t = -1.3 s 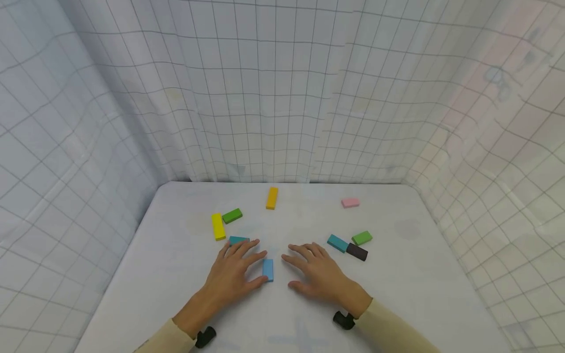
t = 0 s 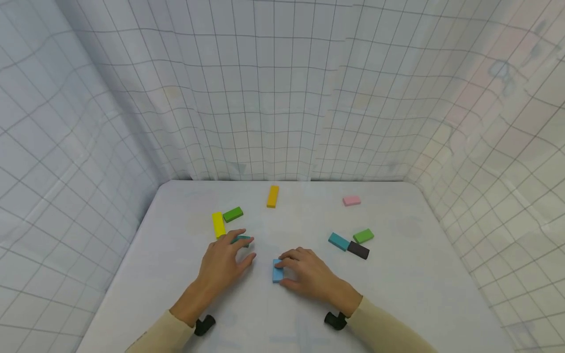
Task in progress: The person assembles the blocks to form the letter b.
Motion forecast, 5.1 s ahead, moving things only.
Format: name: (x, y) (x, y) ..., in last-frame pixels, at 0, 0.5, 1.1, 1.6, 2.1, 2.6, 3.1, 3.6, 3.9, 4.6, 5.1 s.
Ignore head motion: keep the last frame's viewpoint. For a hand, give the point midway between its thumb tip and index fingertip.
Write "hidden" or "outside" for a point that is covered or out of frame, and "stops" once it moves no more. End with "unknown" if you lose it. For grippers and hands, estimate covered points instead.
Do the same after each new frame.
teal block: (240, 239) (240, 239) (240, 239) (241, 241) (242, 239) (251, 237) (265, 239) (277, 245) (283, 248) (284, 251) (284, 253)
left hand: (244, 247) (236, 241) (235, 241) (236, 242) (237, 241) (245, 239) (259, 242) (271, 248) (274, 251) stops

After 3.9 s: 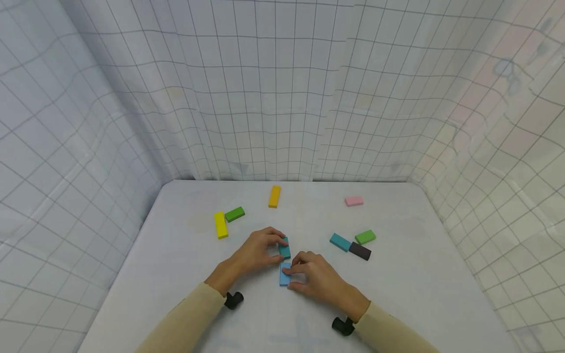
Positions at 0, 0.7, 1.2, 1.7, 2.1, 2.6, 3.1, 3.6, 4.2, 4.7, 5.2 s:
yellow block: (221, 225) (221, 225) (221, 225) (221, 225) (221, 225) (221, 225) (221, 225) (223, 226) (222, 225) (244, 222) (263, 220)
left hand: (276, 251) (277, 254) (277, 255) (276, 256) (272, 251) (246, 233) (216, 225) (213, 228) (214, 228) (235, 225) (256, 225)

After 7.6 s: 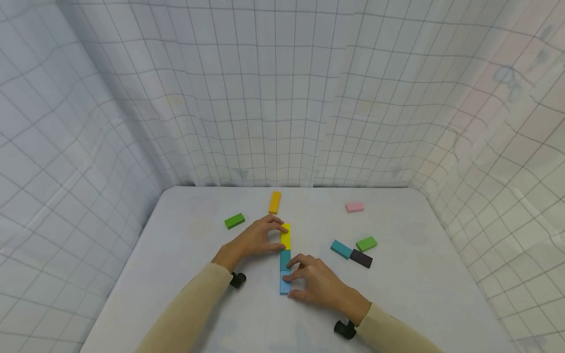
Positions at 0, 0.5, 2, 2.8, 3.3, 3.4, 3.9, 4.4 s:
orange block: (275, 202) (275, 202) (275, 203) (276, 203) (280, 207) (282, 208) (284, 212) (285, 213)
left hand: (277, 240) (272, 226) (268, 205) (269, 207) (275, 210) (276, 211) (279, 214) (279, 215)

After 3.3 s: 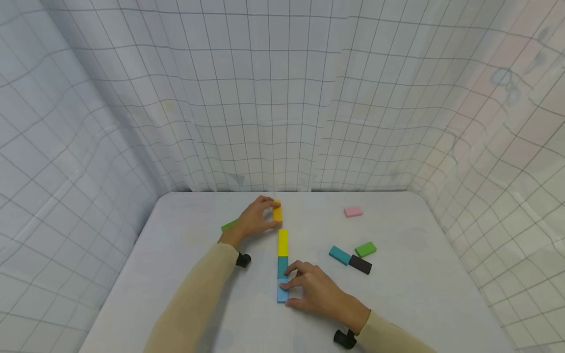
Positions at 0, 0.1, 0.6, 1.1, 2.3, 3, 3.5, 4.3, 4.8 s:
left hand: (272, 215) (273, 216) (276, 219) (276, 220) (276, 225) (276, 226) (276, 227) (269, 224) (241, 222)

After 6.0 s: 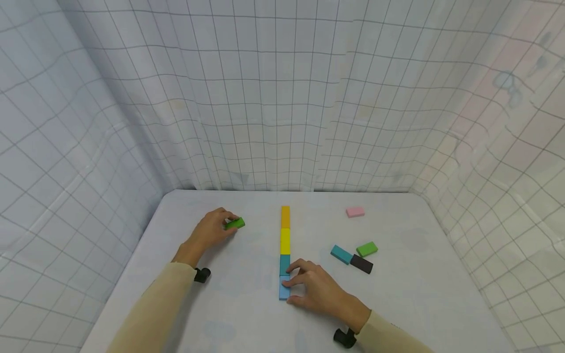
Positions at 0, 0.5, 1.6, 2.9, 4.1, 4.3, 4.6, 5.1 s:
green block: (234, 225) (235, 225) (248, 220) (282, 219) (300, 233) (301, 234) stops
left hand: (228, 224) (228, 225) (242, 222) (275, 222) (293, 234) stops

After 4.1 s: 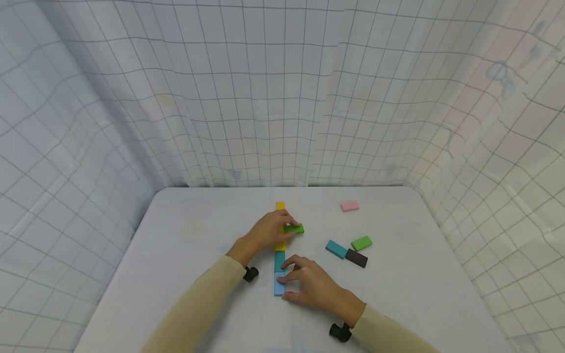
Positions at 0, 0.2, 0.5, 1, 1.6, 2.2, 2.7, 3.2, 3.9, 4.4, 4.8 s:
left hand: (287, 231) (288, 232) (288, 234) (287, 233) (274, 231) (271, 236) stops
right hand: (271, 288) (271, 288) (271, 288) (271, 288) (271, 288) (271, 288) (271, 288) (271, 289) (281, 259) (287, 237) (286, 237)

